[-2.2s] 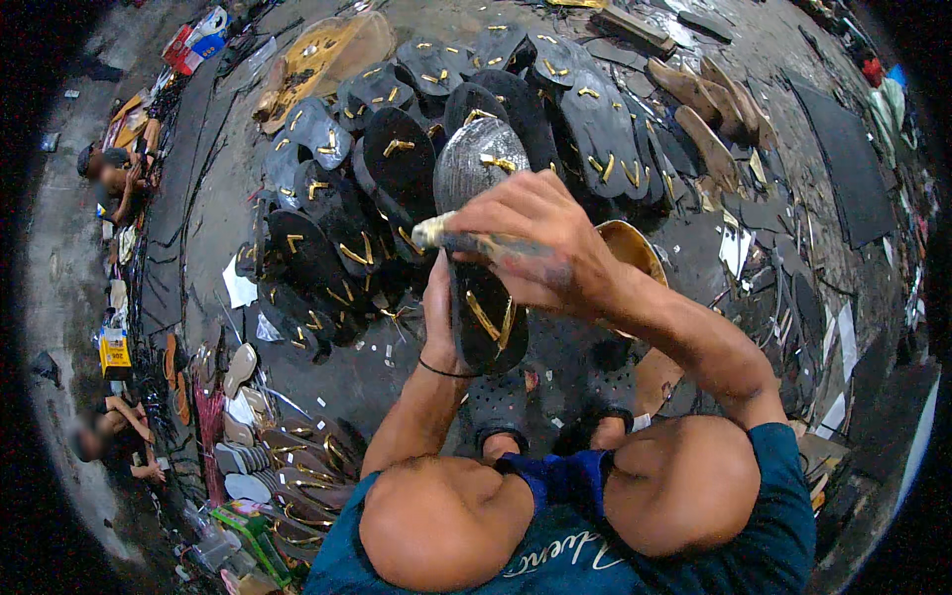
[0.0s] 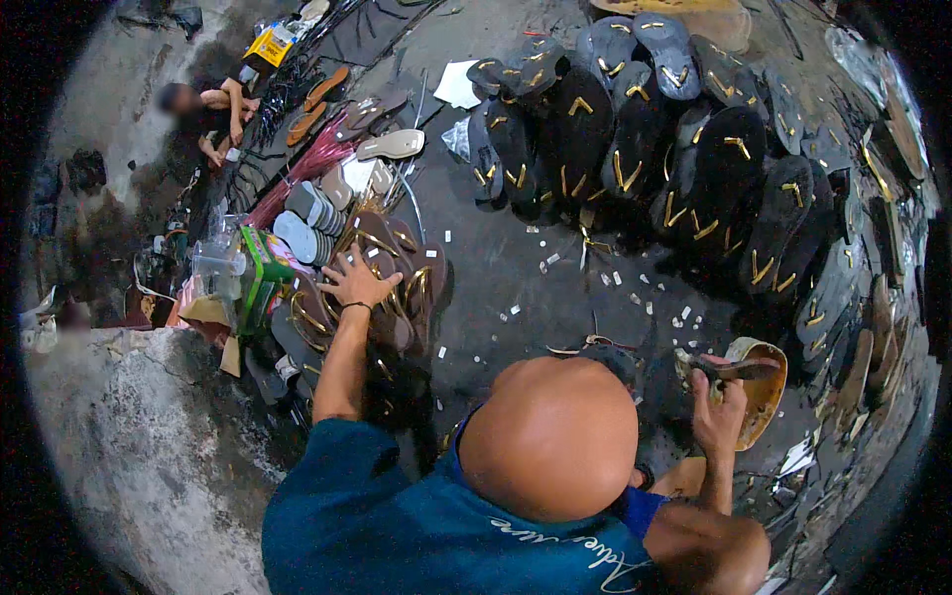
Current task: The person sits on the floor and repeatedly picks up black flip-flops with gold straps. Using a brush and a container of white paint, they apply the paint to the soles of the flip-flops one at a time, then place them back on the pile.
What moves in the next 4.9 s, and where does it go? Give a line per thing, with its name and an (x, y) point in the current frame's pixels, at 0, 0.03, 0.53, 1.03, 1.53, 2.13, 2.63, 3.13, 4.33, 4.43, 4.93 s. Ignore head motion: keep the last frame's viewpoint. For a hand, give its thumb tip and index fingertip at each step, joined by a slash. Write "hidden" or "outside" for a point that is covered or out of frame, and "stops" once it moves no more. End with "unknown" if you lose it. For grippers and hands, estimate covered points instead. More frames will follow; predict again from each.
wooden-handled brush: (729, 369) (733, 370) (735, 378) (769, 423) (817, 359) (744, 335) (813, 289) (779, 396) (714, 356) (691, 392) (733, 356)
black-soled flip-flop with gold straps: hidden hidden (379, 220) (634, 311) (656, 315) (650, 288) (646, 287) (567, 318) (688, 207) (675, 191) (721, 258)
left hand: (395, 278)/(353, 246) (396, 277)/(354, 244) (400, 254)/(392, 250) (618, 339)/(633, 313) (692, 257)/(713, 269) (676, 234)/(706, 254) (662, 235)/(701, 247) (535, 288)/(560, 301) (669, 208)/(707, 228) (672, 191)/(711, 208) (715, 221)/(751, 248)
right hand: (701, 372)/(706, 361) (702, 374)/(708, 363) (721, 380)/(727, 370) (748, 424)/(759, 424) (797, 349)/(801, 330) (722, 340)/(739, 314) (775, 289)/(788, 273) (772, 390)/(781, 386) (711, 350)/(731, 309) (696, 381)/(711, 346) (722, 344)/(736, 310)

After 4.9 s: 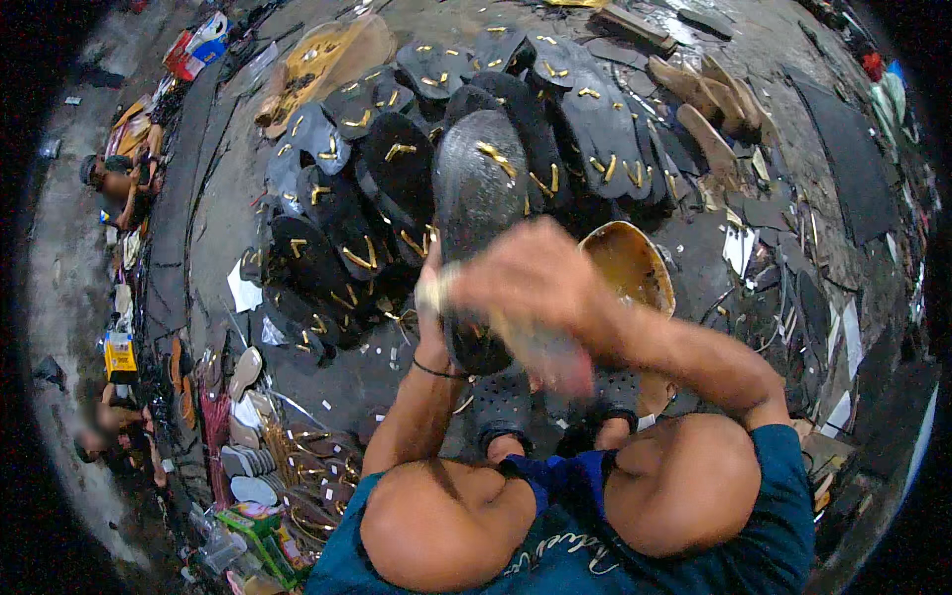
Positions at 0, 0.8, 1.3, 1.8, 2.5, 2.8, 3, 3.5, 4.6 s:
wooden-handled brush: (506, 327) (519, 352) (600, 296) (613, 266) (674, 300) (686, 311) (678, 344) (666, 300) (554, 153)
black-soled flip-flop with gold straps: (479, 238) (311, 228) (396, 67) (405, 73) stops
black-soled flip-flop with gold straps: hidden hidden hidden hidden (453, 377) (454, 373) (450, 357) (485, 352) (503, 312)
black-soled flip-flop with gold straps: hidden hidden hidden hidden (379, 387) (399, 367) stops
left hand: (419, 238)/(462, 222) (284, 236)/(310, 208) (362, 84)/(374, 81) (338, 448)/(327, 461) (434, 426)/(406, 392) (472, 401)/(455, 385) (486, 370)/(457, 346) (510, 350)/(488, 313) (453, 277)/(494, 255)
right hand: (492, 326)/(456, 303) (522, 364)/(502, 345) (578, 308)/(580, 294) (592, 276)/(593, 262) (673, 307)/(689, 301) (672, 327)/(687, 319) (674, 347)/(687, 336) (636, 317)/(636, 307) (531, 205)/(528, 185)

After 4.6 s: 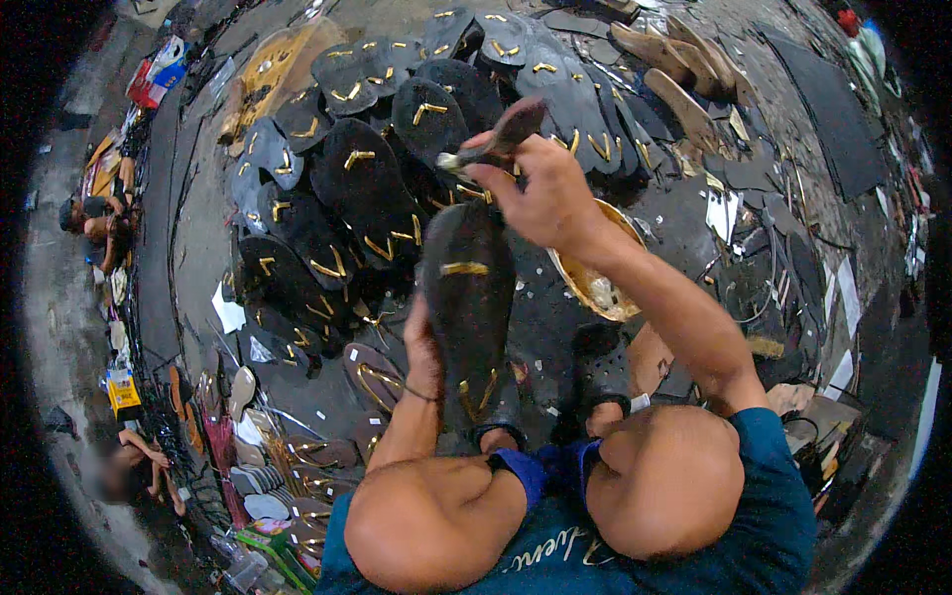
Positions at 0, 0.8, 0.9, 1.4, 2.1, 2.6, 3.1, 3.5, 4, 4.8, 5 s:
wooden-handled brush: (494, 144) (624, 236) (670, 222) (531, 247) (472, 382) (475, 346) (574, 283) (653, 240) (664, 280) (624, 310) (581, 247)
black-soled flip-flop with gold straps: (470, 312) (447, 372) (443, 374) (438, 248) (401, 229) (437, 229) (458, 133) (475, 223) stops
black-soled flip-flop with gold straps: (376, 379) (376, 379) (376, 379) (376, 379) (376, 379) (376, 379) (376, 379) (376, 379) (388, 366) (434, 353) (430, 327)
left hand: (413, 285)/(452, 256) (401, 379)/(433, 359) (408, 389)/(438, 371) (412, 249)/(448, 237) (375, 254)/(412, 231) (402, 227)/(445, 208) (426, 152)/(437, 138) (481, 236)/(470, 214) (417, 390)/(399, 379) (474, 361)/(457, 332) (461, 326)/(458, 295)
right hand: (477, 203)/(470, 183) (614, 240)/(617, 226) (637, 240)/(643, 224) (503, 288)/(498, 259) (461, 349)/(419, 332) (465, 340)/(427, 317) (546, 313)/(539, 295) (629, 254)/(629, 246) (655, 292)/(672, 288) (622, 314)/(625, 301) (566, 271)/(560, 255)

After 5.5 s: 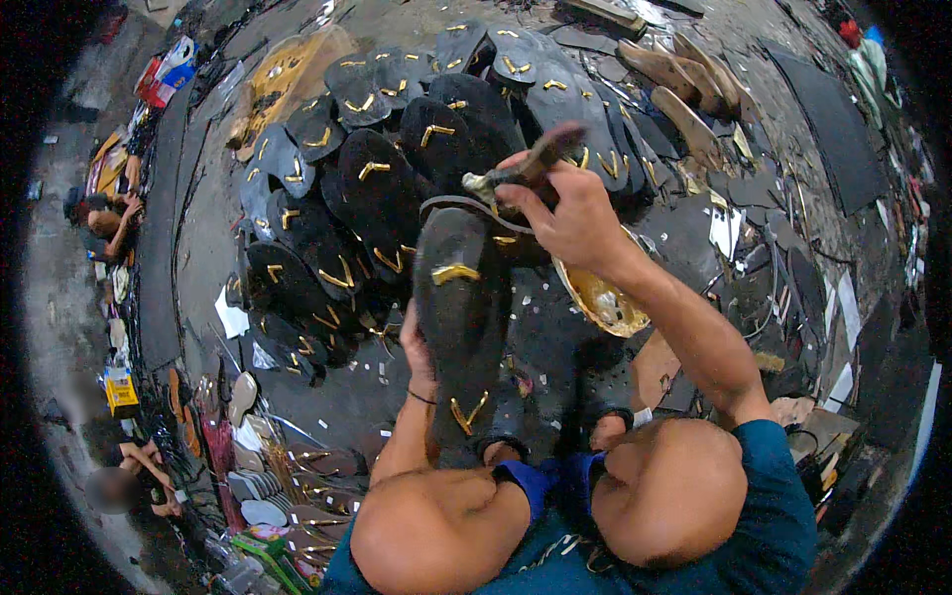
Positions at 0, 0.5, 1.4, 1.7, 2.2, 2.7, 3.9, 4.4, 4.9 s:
wooden-handled brush: (524, 167) (517, 185) (667, 280) (616, 255) (511, 355) (487, 360) (589, 277) (687, 243) (644, 250)
black-soled flip-flop with gold straps: (503, 231) (503, 231) (503, 231) (503, 231) (503, 231) (503, 231) (503, 231) (459, 256) (319, 244)
black-soled flip-flop with gold straps: (461, 335) (456, 333) (447, 373) (426, 288) (410, 238) (430, 244) (441, 52) stops
left hand: (407, 296)/(440, 268) (405, 298)/(443, 267) (397, 402)/(422, 389) (407, 291)/(438, 281) (368, 264)/(403, 241) (405, 257)/(443, 233) (515, 247)/(514, 243) (474, 290)/(468, 286) (290, 274)/(291, 266)
right hand: (496, 204)/(493, 184) (501, 208)/(499, 188) (659, 296)/(664, 277) (578, 300)/(573, 275) (496, 346)/(464, 316) (484, 342)/(444, 324) (564, 298)/(563, 283) (654, 252)/(652, 236) (607, 270)/(606, 252)

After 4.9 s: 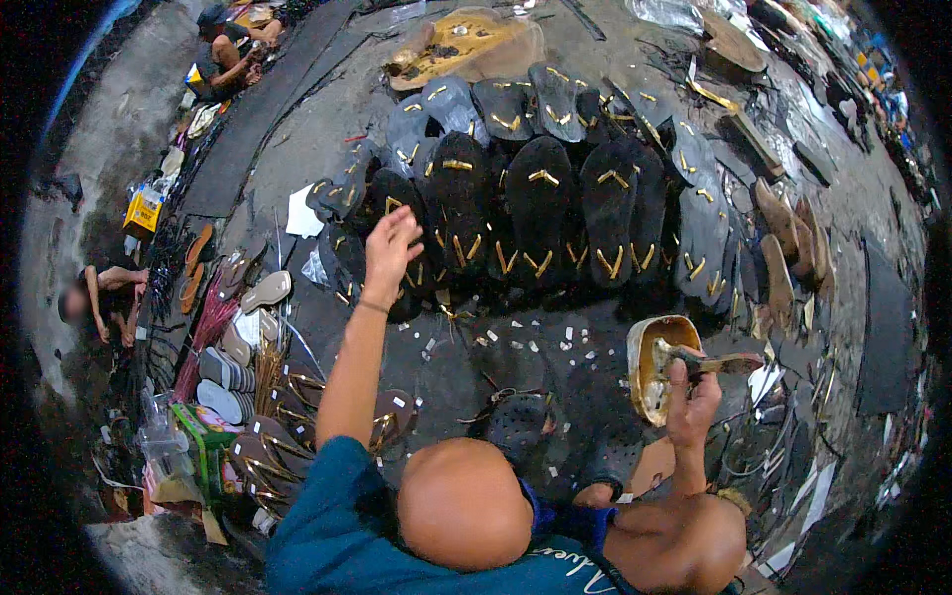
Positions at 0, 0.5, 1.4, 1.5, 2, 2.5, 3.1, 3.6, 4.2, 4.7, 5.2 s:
wooden-handled brush: (711, 363) (690, 347) (695, 423) (695, 438) (618, 310) (599, 368) (598, 353) (728, 373) (627, 291) (558, 429) (586, 395)
black-soled flip-flop with gold straps: hidden hidden (508, 348) (510, 348) (543, 335) (544, 334) (510, 319) (490, 379) (559, 289) (536, 252) (560, 266)
left hand: (411, 219)/(409, 211) (456, 390)/(447, 372) (512, 379)/(503, 354) (526, 386)/(529, 353) (536, 284)/(567, 281) (536, 289)/(577, 282) (483, 272)/(521, 264) (438, 378)/(469, 379) (533, 283)/(570, 288) (522, 254)/(564, 259) (536, 262)/(575, 265)
right hand: (678, 365)/(682, 351) (661, 351)/(664, 339) (682, 429)/(694, 426) (681, 445)/(694, 443) (599, 327)/(599, 304) (586, 379)/(587, 363) (577, 374)/(583, 353) (700, 374)/(711, 364) (610, 299)/(613, 278) (567, 420)/(547, 402) (571, 393)/(566, 359)

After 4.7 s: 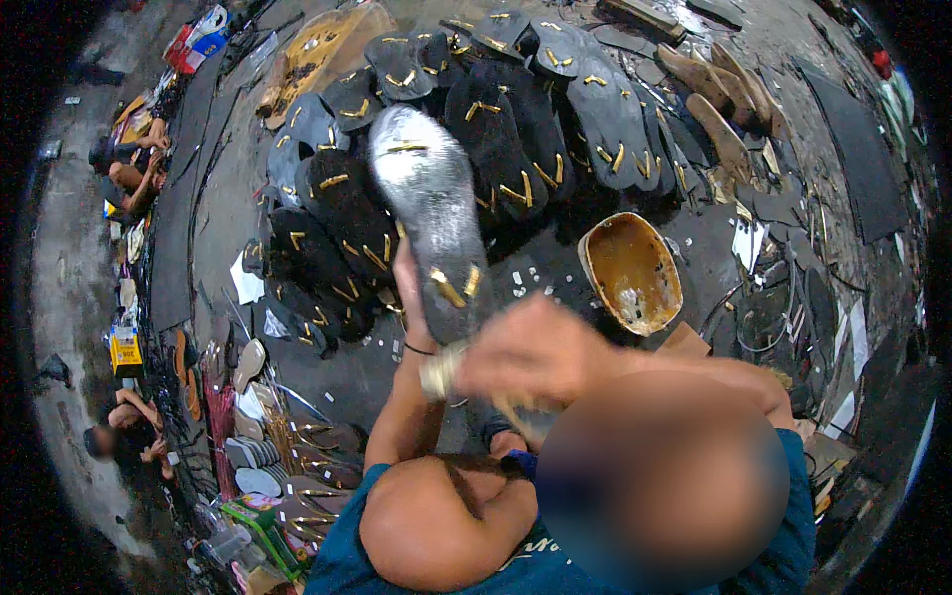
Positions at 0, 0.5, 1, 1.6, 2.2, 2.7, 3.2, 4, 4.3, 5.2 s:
wooden-handled brush: (491, 394) (511, 347) (585, 294) (599, 268) (653, 229) (673, 319) (676, 262) (539, 214) (542, 134) (696, 240)
black-soled flip-flop with gold straps: (431, 223) (457, 225) (304, 170) (287, 161) stops
black-soled flip-flop with gold straps: hidden hidden hidden (390, 475) (422, 417) (452, 363) (467, 319) (477, 304) (486, 312) (427, 366)
left hand: (409, 234)/(449, 218) (423, 235)/(458, 220) (276, 215)/(286, 197) (402, 370)/(367, 367) (459, 377)/(416, 349) (460, 384)/(422, 361) (491, 318)/(479, 290) (418, 253)/(463, 225) (435, 257)/(477, 227) (401, 373)/(427, 360)
right hand: (501, 380)/(461, 374) (498, 351)/(467, 321) (560, 317)/(559, 301) (571, 287)/(570, 267) (640, 240)/(646, 229) (667, 325)/(682, 324) (663, 267)/(649, 261) (525, 232)/(514, 208) (528, 166)/(533, 147) (663, 248)/(668, 236)

